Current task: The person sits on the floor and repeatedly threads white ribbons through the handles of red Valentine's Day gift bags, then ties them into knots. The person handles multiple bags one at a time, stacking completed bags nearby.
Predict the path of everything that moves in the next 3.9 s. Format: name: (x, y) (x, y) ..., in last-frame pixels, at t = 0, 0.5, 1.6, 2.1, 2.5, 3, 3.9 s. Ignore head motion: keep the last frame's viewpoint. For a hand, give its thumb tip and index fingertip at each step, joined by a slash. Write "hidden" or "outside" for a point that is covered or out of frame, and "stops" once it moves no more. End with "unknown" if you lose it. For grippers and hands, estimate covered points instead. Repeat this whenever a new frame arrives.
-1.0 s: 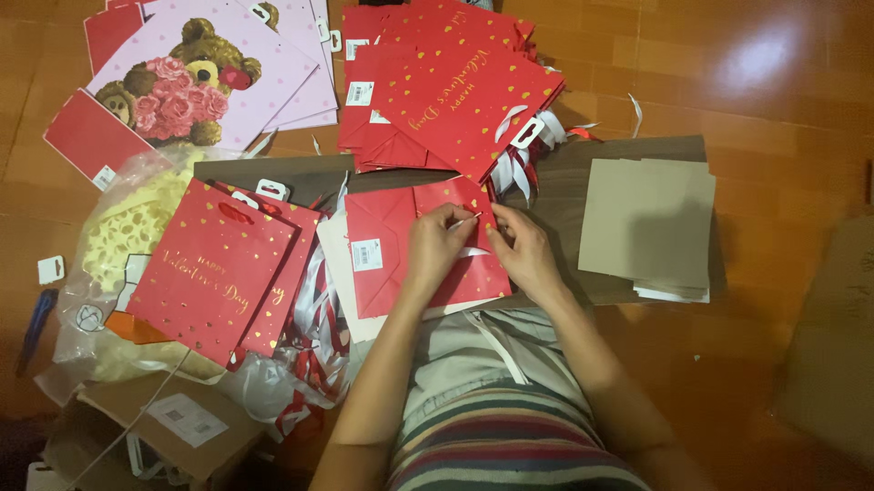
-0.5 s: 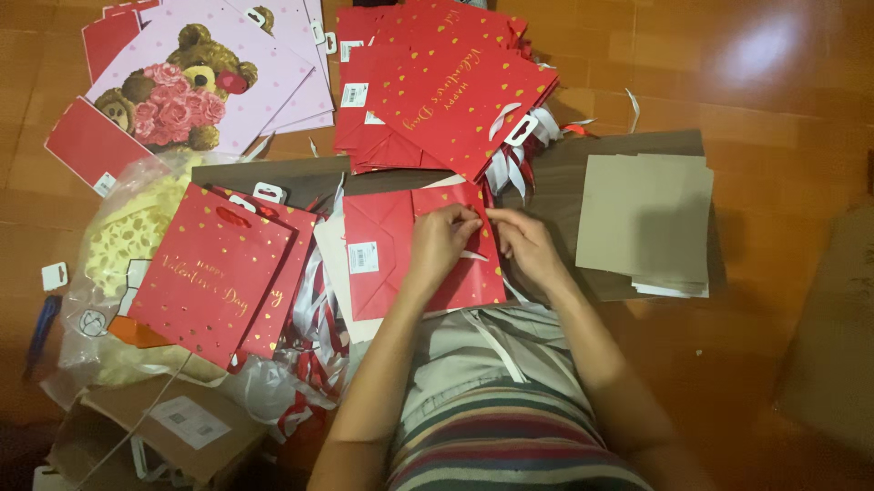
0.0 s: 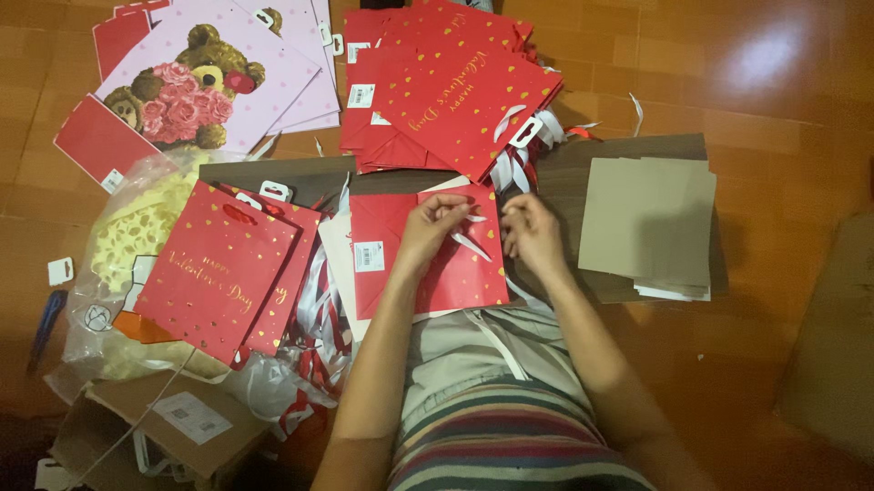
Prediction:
bundle of red and white ribbons: (321, 306) (321, 306) (321, 306) (313, 283) (327, 294) (414, 254) (506, 242)
red gift bag with red handles: (216, 270) (216, 270) (207, 274) (180, 258) stops
red gift bag with red handles: (289, 276) (289, 276) (278, 259) (240, 260) stops
white ribbon handle: (471, 241) (470, 245) (492, 238) (492, 238) (492, 238) (492, 238) hidden
left hand: (463, 207)/(466, 203) (462, 208)/(470, 207) (337, 290)/(309, 258) (336, 299)/(298, 270) (316, 279)/(307, 264) (387, 252)/(386, 213) (511, 276)/(505, 228)
right hand: (510, 212)/(505, 211) (499, 219)/(500, 214) (418, 267)/(407, 235) (422, 268)/(412, 237) (423, 267)/(413, 237) (441, 245)/(432, 230) (531, 213)/(525, 208)

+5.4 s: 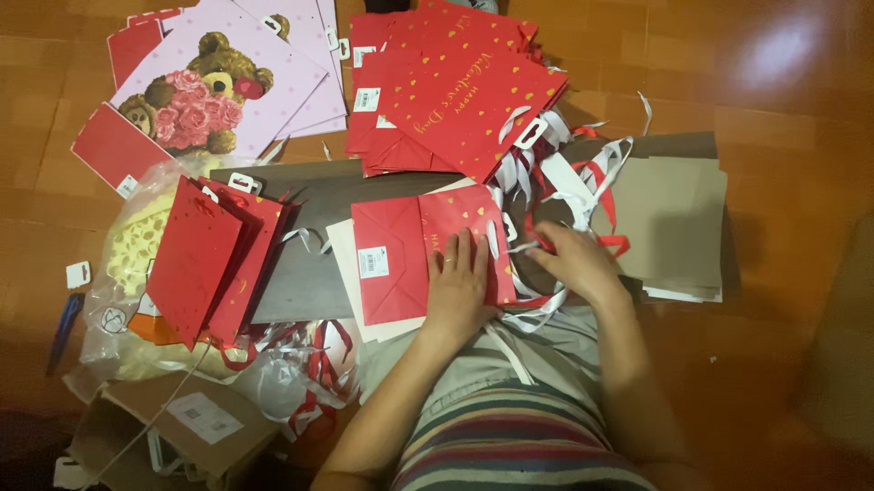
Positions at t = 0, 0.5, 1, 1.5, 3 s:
red Valentine's gift bag: (430, 255) (400, 248) (411, 269) (426, 263) (421, 258)
loose white ribbon: (526, 248) (537, 244) (538, 252) (529, 230) (482, 242)
left hand: (496, 316)/(480, 237) (398, 278)/(403, 253) (448, 200)/(467, 163) (440, 236)/(445, 219) (476, 236)/(470, 223)
right hand: (529, 252)/(541, 237) (548, 238)/(560, 225) (556, 227)/(548, 220) (533, 229)/(531, 223) (487, 245)/(487, 237)

